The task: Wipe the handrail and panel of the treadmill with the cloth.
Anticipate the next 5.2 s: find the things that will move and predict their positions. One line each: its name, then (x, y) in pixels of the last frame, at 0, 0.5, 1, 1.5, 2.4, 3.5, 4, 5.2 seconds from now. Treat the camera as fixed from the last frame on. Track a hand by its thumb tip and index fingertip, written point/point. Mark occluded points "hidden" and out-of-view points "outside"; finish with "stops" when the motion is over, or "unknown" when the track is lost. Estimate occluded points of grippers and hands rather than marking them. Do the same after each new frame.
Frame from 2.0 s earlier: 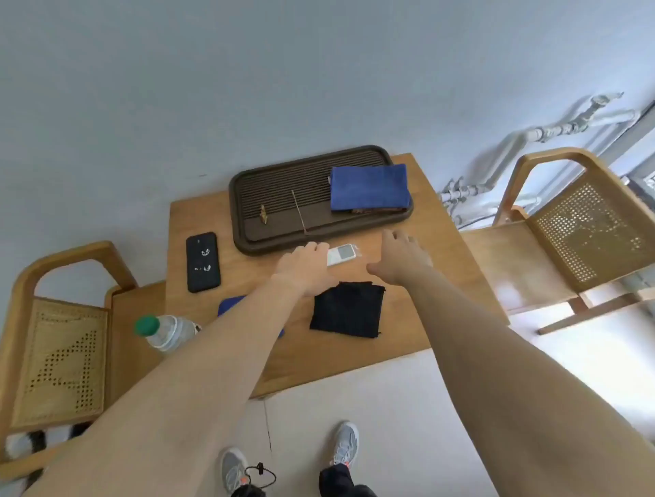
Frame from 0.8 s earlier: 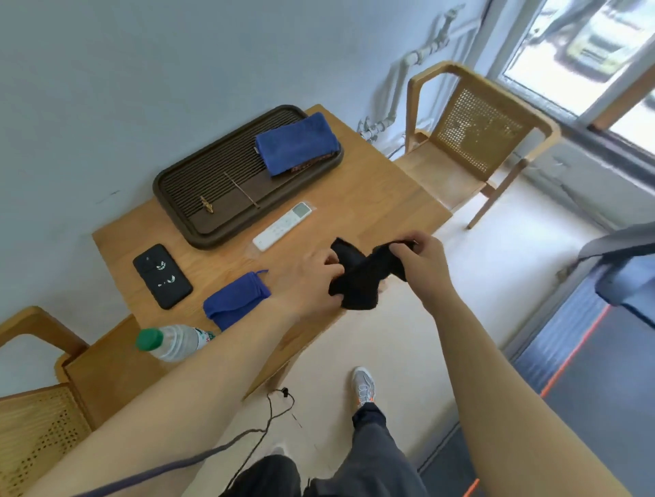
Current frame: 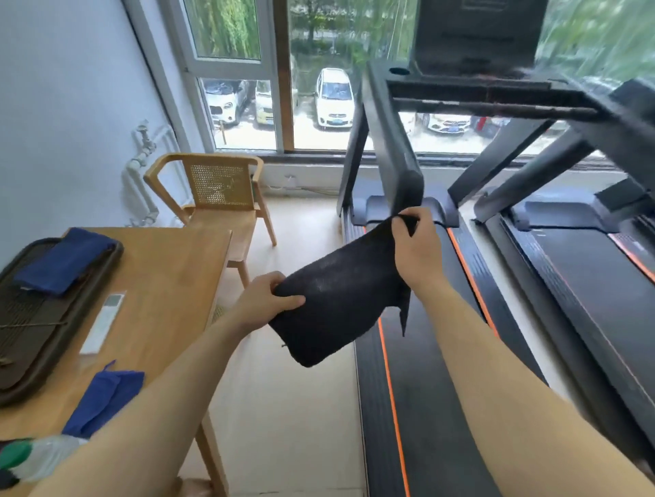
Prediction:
black cloth: (342, 293) (417, 228) (399, 187) (404, 182) (404, 187) (394, 159) (409, 174) (407, 148)
left hand: (305, 297)/(298, 292) (376, 185)/(367, 181) (374, 154)/(362, 150) (398, 160)/(393, 157) (403, 165)/(387, 160) (394, 122)/(385, 141) (398, 151)/(388, 172) (394, 137)/(384, 152)
right hand: (398, 217)/(397, 215) (496, 172)/(495, 173) (435, 150)/(439, 152) (408, 164)/(400, 162) (420, 186)/(419, 183) (400, 130)/(389, 145) (404, 160)/(399, 169) (400, 138)/(399, 148)

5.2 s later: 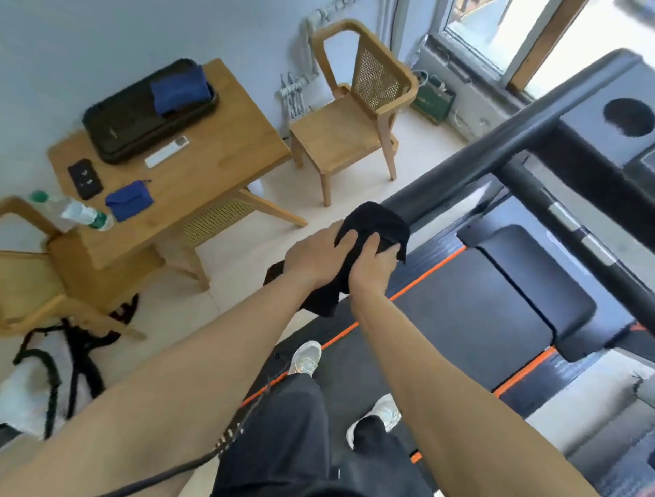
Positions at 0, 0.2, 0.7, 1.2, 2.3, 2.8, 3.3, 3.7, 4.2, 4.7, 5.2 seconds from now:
black cloth: (348, 254) (350, 257) (380, 226) (431, 198) (410, 197) (478, 164) (503, 162) (495, 161) (514, 151) (525, 143) (581, 104)
left hand: (351, 227)/(348, 228) (359, 216)/(356, 227) (422, 174)/(425, 192) (460, 155)/(453, 167) (438, 164)/(443, 180) (520, 106)/(504, 132) (527, 111)/(518, 120) (519, 107)/(511, 133) (519, 110)/(520, 124) (571, 80)/(558, 88) (617, 55)/(620, 69)
right hand: (375, 234)/(396, 238) (365, 242)/(383, 217) (425, 192)/(433, 206) (476, 160)/(464, 175) (444, 170)/(486, 165) (524, 131)/(527, 143) (545, 121)/(520, 149) (555, 111)/(525, 148) (570, 118)/(564, 104) (559, 103)/(589, 86) (633, 42)/(616, 73)

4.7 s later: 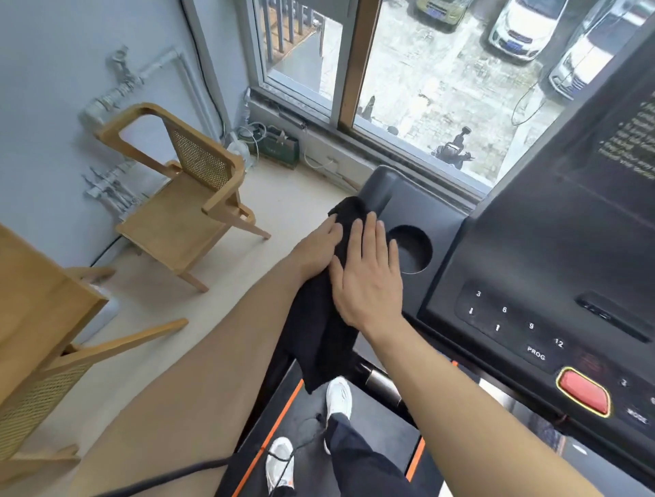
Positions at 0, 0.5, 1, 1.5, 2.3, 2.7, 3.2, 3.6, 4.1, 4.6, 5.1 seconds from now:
black cloth: (325, 297) (370, 220) (377, 242) (392, 226) (389, 223) (399, 213) (383, 238) (372, 268) (395, 249) (384, 259) (386, 243)
left hand: (343, 221)/(341, 214) (382, 167)/(390, 180) (387, 201)/(379, 166) (400, 177)/(396, 186) (412, 173)/(408, 186) (390, 202)/(403, 177) (379, 243)/(388, 214) (359, 280)/(370, 249) (411, 205)/(421, 181) (367, 249)/(377, 220) (370, 234)/(386, 215)
right hand: (338, 255)/(362, 222) (389, 158)/(389, 180) (404, 219)/(403, 195) (412, 155)/(409, 184) (419, 180)/(423, 201) (397, 218)/(427, 193) (389, 247)/(424, 232) (359, 304)/(395, 277) (414, 213)/(452, 201) (400, 274)/(423, 241) (373, 265)/(378, 256)

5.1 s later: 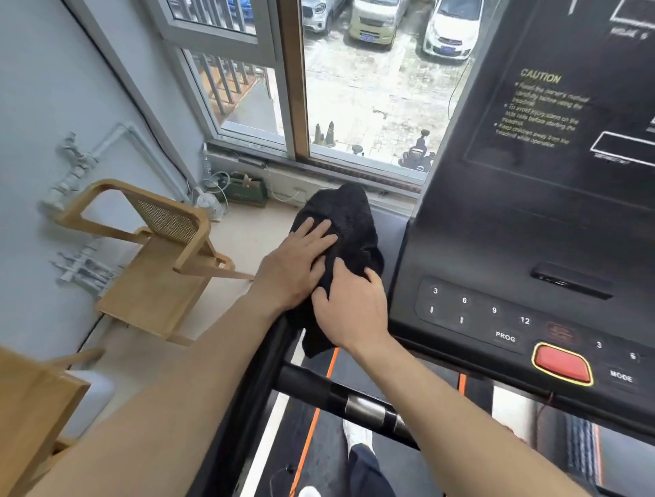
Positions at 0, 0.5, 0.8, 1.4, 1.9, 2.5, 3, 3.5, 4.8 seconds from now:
black cloth: (336, 261) (342, 274) (332, 271) (340, 270) (344, 278) (335, 267) (332, 272) (336, 262) (315, 266)
left hand: (320, 256)/(332, 234) (324, 278)/(331, 264) (314, 287)/(326, 266) (331, 281)/(334, 262) (330, 272)/(334, 260) (338, 262)/(338, 257) (330, 273)/(337, 247) (347, 266)/(354, 239) (299, 306)/(292, 268)
right hand: (325, 286)/(332, 276) (351, 296)/(372, 269) (340, 297)/(342, 260) (349, 311)/(367, 294) (368, 287)/(357, 256) (340, 292)/(358, 260) (352, 304)/(354, 293) (343, 298)/(367, 296) (322, 306)/(323, 266)

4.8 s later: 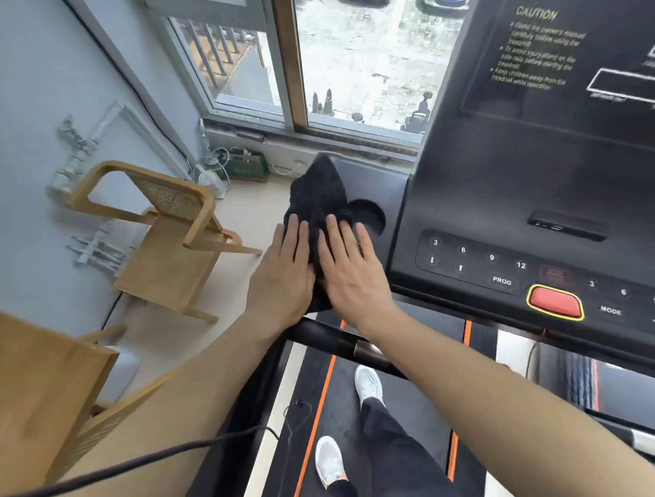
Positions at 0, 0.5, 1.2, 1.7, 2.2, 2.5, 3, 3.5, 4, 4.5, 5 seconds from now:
black cloth: (318, 225) (340, 239) (358, 244) (429, 225) (453, 244) (431, 245) (425, 246) (460, 244) (555, 273) (431, 263) (610, 293)
left hand: (306, 264)/(297, 230) (336, 275)/(348, 240) (386, 280)/(381, 244) (443, 250)/(422, 226) (472, 256)/(451, 219) (443, 247)/(428, 217) (442, 280)/(432, 245) (474, 242)/(441, 217) (602, 303)/(570, 263) (433, 279)/(417, 243) (645, 328)/(627, 280)
right hand: (328, 262)/(326, 225) (366, 313)/(369, 265) (427, 284)/(424, 246) (444, 274)/(464, 233) (482, 260)/(496, 222) (447, 252)/(445, 208) (443, 283)/(452, 243) (475, 244)/(467, 201) (596, 300)/(593, 259) (443, 277)/(445, 238) (640, 318)/(653, 281)

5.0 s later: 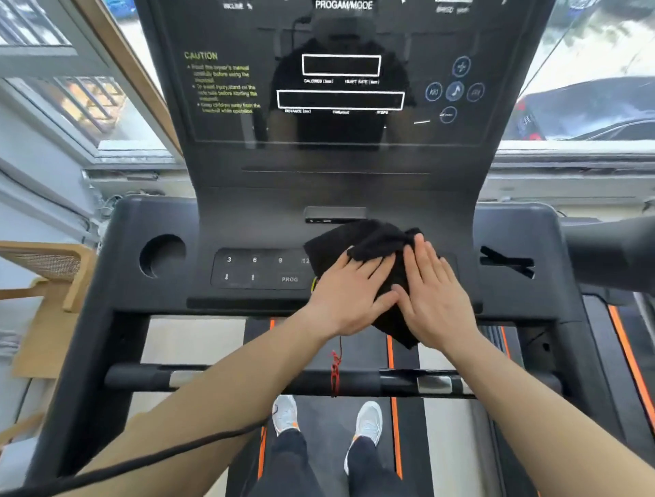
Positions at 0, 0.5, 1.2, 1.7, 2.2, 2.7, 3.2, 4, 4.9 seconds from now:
black cloth: (377, 266) (311, 255) (412, 254) (426, 249) (412, 254) (386, 257) (311, 264) (482, 271) (511, 256)
left hand: (395, 291)/(390, 252) (293, 254)/(278, 223) (425, 264)/(407, 226) (434, 250)/(431, 213) (410, 289)/(405, 247) (395, 280)/(379, 243) (314, 293)/(304, 258) (483, 302)/(479, 266) (530, 225)/(517, 201)
right hand: (396, 283)/(410, 247) (297, 247)/(294, 209) (434, 260)/(446, 227) (439, 240)/(456, 204) (415, 279)/(430, 249) (403, 277)/(413, 240) (320, 287)/(325, 252) (497, 307)/(519, 278) (541, 230)/(557, 215)

